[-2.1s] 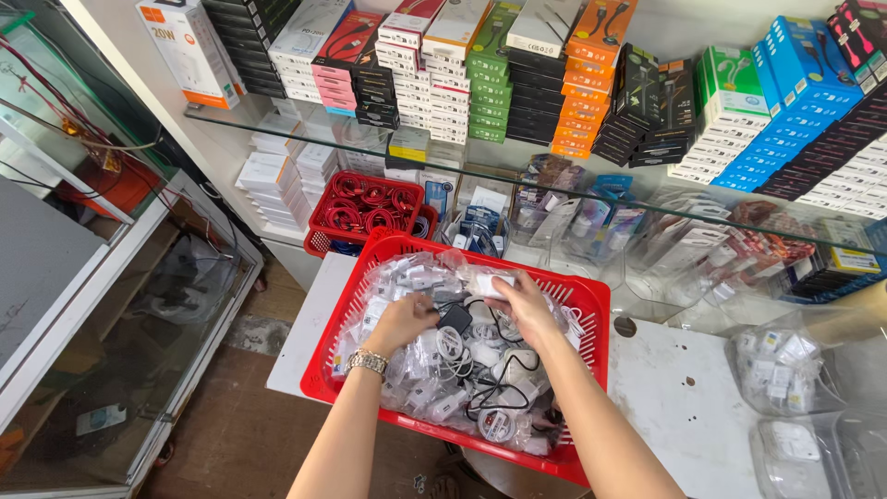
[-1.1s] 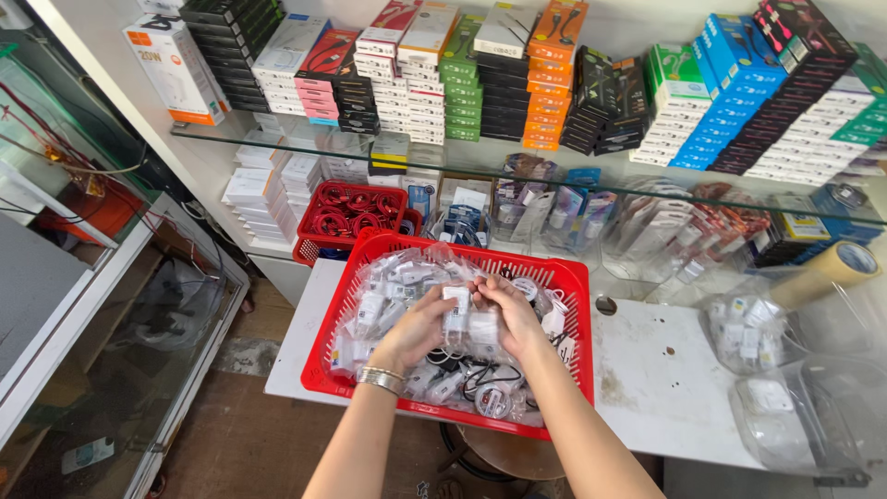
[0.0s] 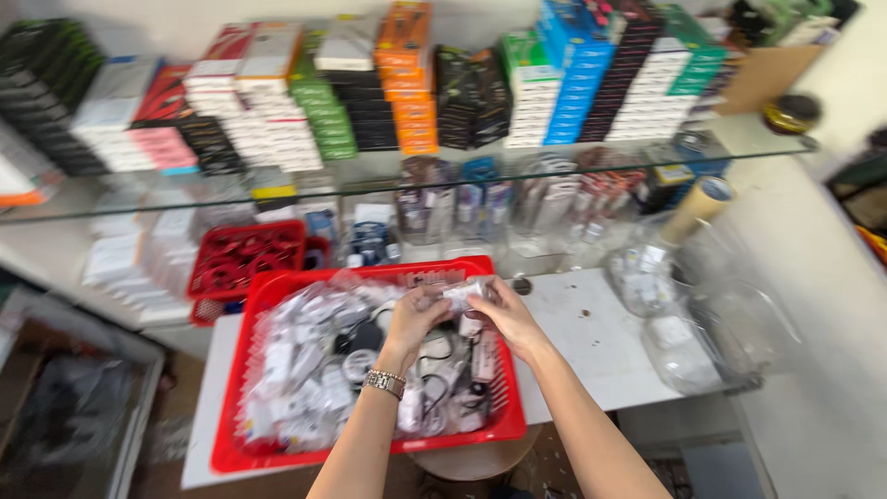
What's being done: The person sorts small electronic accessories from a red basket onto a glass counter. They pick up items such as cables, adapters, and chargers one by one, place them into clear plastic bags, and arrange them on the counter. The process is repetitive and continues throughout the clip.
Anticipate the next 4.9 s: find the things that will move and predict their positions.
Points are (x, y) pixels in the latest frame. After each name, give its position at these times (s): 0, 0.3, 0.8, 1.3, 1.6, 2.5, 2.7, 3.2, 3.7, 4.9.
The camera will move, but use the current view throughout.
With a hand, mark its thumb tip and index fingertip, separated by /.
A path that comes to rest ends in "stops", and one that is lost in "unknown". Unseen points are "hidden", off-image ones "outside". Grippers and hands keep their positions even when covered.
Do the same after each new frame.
bagged white charger with yellow label: (466, 294) (564, 283) (681, 275) (659, 259) (648, 251) (648, 251) (648, 251) (648, 251) (648, 251) hidden
bagged white charger with yellow label: hidden hidden hidden hidden hidden (316, 340) (324, 321) (337, 321) (360, 329) (527, 279)
left hand: (448, 301)/(447, 289) (539, 269)/(538, 270) (673, 269)/(669, 258) (609, 250)/(619, 249) (529, 254)/(538, 252) (320, 351)/(309, 330) (325, 336)/(314, 317) (299, 372)/(278, 349) (294, 364)/(291, 353) (511, 271)/(506, 261)
right hand: (471, 299)/(472, 290) (579, 291)/(577, 275) (699, 272)/(711, 265) (629, 250)/(626, 242) (544, 260)/(541, 255) (354, 341)/(350, 334) (341, 329)/(339, 313) (359, 313)/(337, 296) (364, 296)/(346, 302) (525, 260)/(517, 260)

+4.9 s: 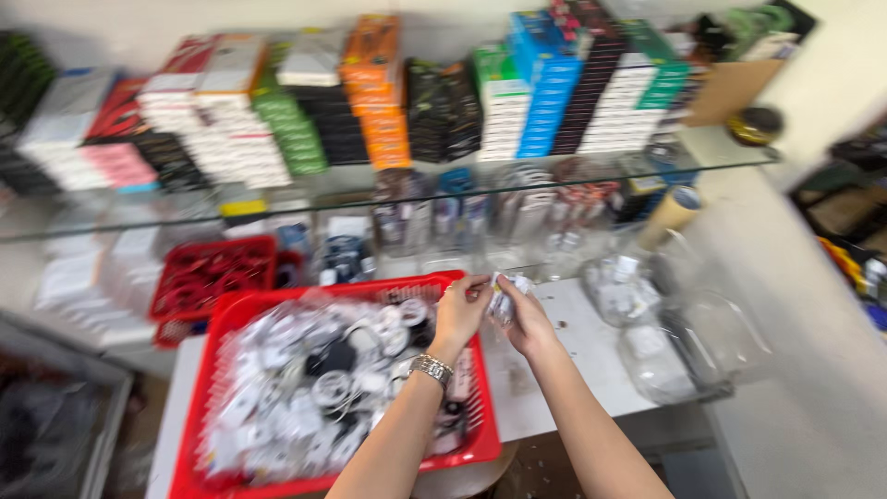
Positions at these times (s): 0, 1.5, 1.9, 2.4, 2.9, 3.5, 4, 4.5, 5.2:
bagged white charger with yellow label: (504, 298) (662, 290) stops
round coiled white cable: hidden hidden (400, 324) (396, 320) (400, 290) (455, 268) (437, 260) (433, 269) (433, 269)
round coiled white cable: (413, 312) (413, 312) (415, 316) (418, 314) (432, 287) (466, 268) (439, 260) (435, 271) (435, 271)
left hand: (488, 289)/(484, 278) (393, 290)/(399, 286) (404, 335)/(394, 310) (408, 328)/(390, 313) (382, 289)/(393, 285) (453, 269)/(444, 254) (426, 272)/(427, 273) (419, 252)/(422, 248) (432, 294)/(433, 288)
right hand: (503, 278)/(495, 278) (447, 291)/(444, 283) (432, 328)/(418, 309) (425, 329)/(424, 303) (448, 287)/(439, 282) (472, 269)/(466, 258) (441, 258)/(445, 256) (442, 252)/(436, 250) (442, 289)/(443, 281)

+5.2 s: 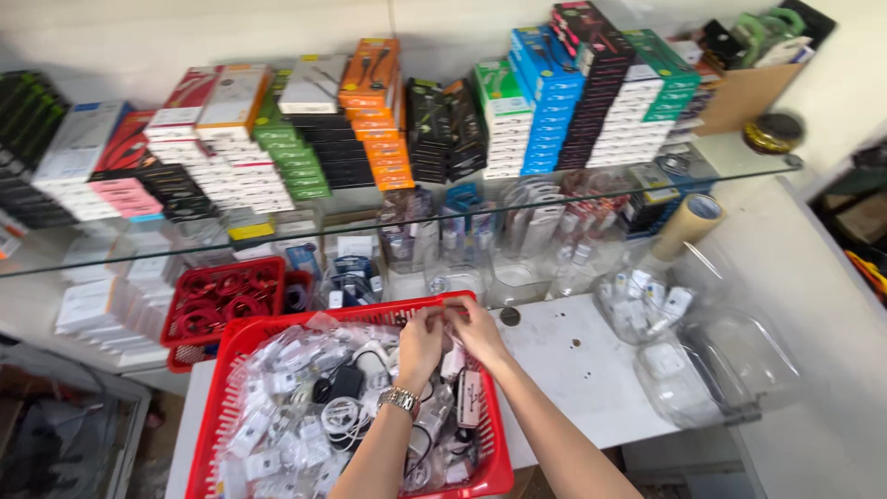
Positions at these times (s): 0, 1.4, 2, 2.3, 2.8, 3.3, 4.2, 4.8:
empty clear plastic tub: (516, 270) (536, 254) (540, 298) (530, 331) (524, 297) (514, 279) (493, 274) (517, 282)
clear plastic tub with a few white adapters: (575, 266) (575, 266) (575, 266) (575, 266) (578, 257) (568, 260) (561, 297) (573, 372)
left hand: (437, 317)/(438, 311) (511, 276)/(490, 268) (520, 306)/(484, 275) (510, 293)/(492, 267) (474, 267)/(474, 264) (467, 255)/(466, 252) (429, 256)/(441, 245) (459, 263)/(463, 256)
right hand: (448, 312)/(449, 302) (556, 272)/(553, 269) (554, 338)/(556, 328) (578, 291)/(579, 285) (555, 281)/(572, 261) (548, 266)/(546, 273) (563, 297)/(564, 302) (579, 411)/(579, 415)

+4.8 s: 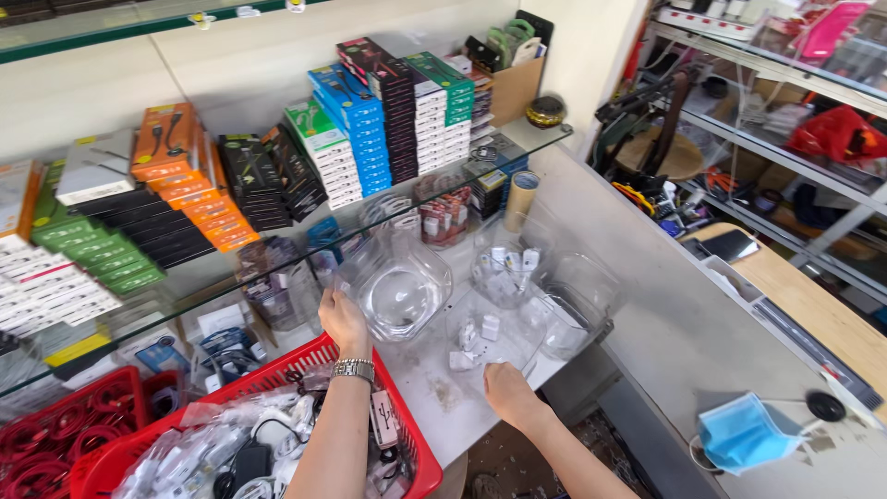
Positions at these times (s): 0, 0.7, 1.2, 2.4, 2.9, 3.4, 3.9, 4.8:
empty clear plastic tub: (396, 287) (429, 291) (424, 266) (403, 274) (417, 261) (425, 269) stops
clear plastic tub: (341, 311) (341, 311) (341, 311) (343, 311) (376, 277) (452, 305) stops
left hand: (337, 289)/(340, 282) (395, 289)/(376, 281) (395, 279)/(380, 271) (370, 302)/(371, 302) (344, 265)/(320, 261) (417, 301)/(393, 286) (430, 295)/(402, 284) (422, 312)/(394, 300)
right hand: (487, 377)/(489, 380) (467, 266)/(464, 263) (459, 241)/(457, 236) (369, 281)/(378, 289) (419, 262)/(411, 263) (494, 249)/(499, 245) (501, 274)/(492, 268) (487, 287)/(486, 282)

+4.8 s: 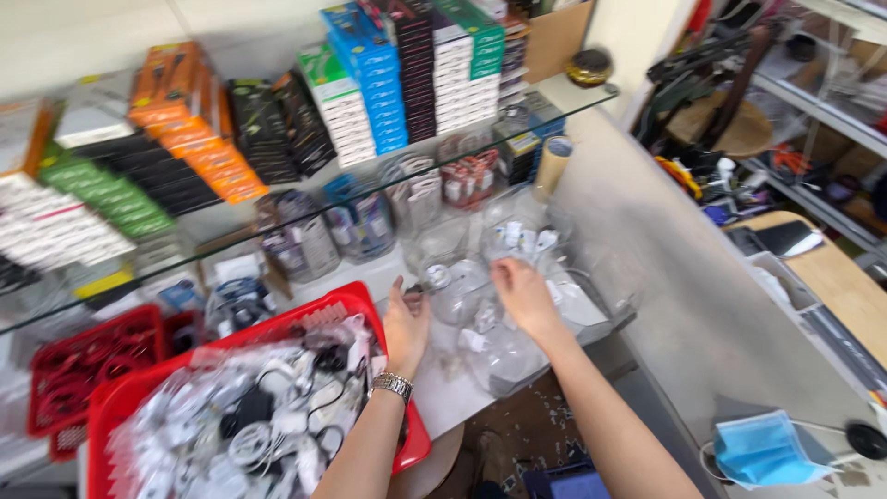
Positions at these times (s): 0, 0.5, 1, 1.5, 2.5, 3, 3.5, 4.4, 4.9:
large red plastic basket: (256, 413) (252, 447) (298, 419) (295, 398) stops
bagged white charger with yellow label: hidden hidden hidden hidden (224, 390) (288, 364) (456, 314) (520, 235) (526, 235)
left hand: (425, 297)/(399, 280) (378, 341)/(380, 335) (382, 327)/(382, 316) (241, 382)/(243, 377) (221, 378)/(238, 376) (283, 367)/(300, 337) (437, 312)/(443, 295) (515, 250)/(511, 236) (458, 259)/(467, 253)
right hand: (498, 278)/(498, 272) (398, 390)/(395, 378) (417, 356)/(415, 350) (298, 412)/(288, 394) (262, 403)/(270, 378) (318, 373)/(335, 333) (466, 320)/(468, 294) (521, 247)/(528, 235) (471, 255)/(469, 243)

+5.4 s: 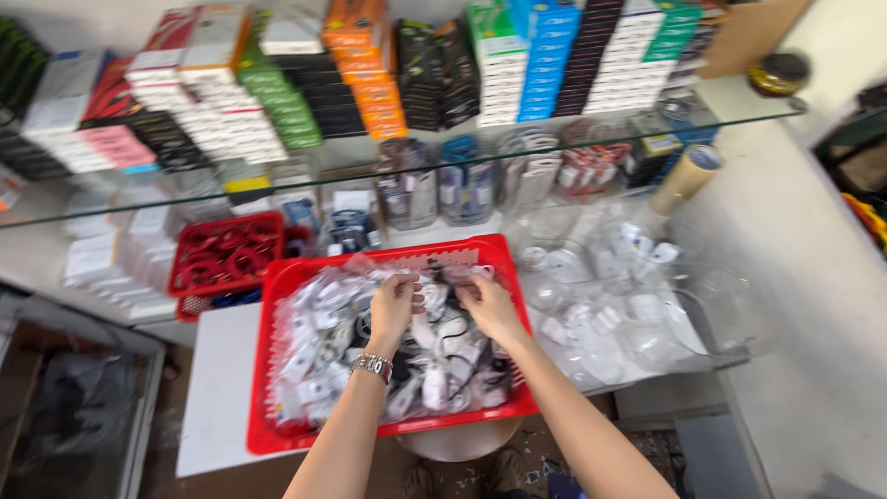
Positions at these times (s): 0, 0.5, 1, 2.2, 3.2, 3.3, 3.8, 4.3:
coiled white cable bundle: hidden hidden hidden (352, 307) (566, 246) (575, 243) (568, 260) (570, 251)
left hand: (409, 284)/(417, 279) (336, 319)/(343, 317) (317, 328)/(323, 321) (350, 306)/(357, 294) (547, 247)/(544, 235) (554, 246)/(549, 232) (553, 256)/(556, 245) (478, 254)/(488, 247)
right hand: (459, 292)/(458, 282) (385, 336)/(380, 331) (362, 344)/(358, 337) (366, 308)/(367, 292) (570, 248)/(575, 240) (578, 244)/(582, 238) (567, 260)/(572, 256) (500, 251)/(495, 244)

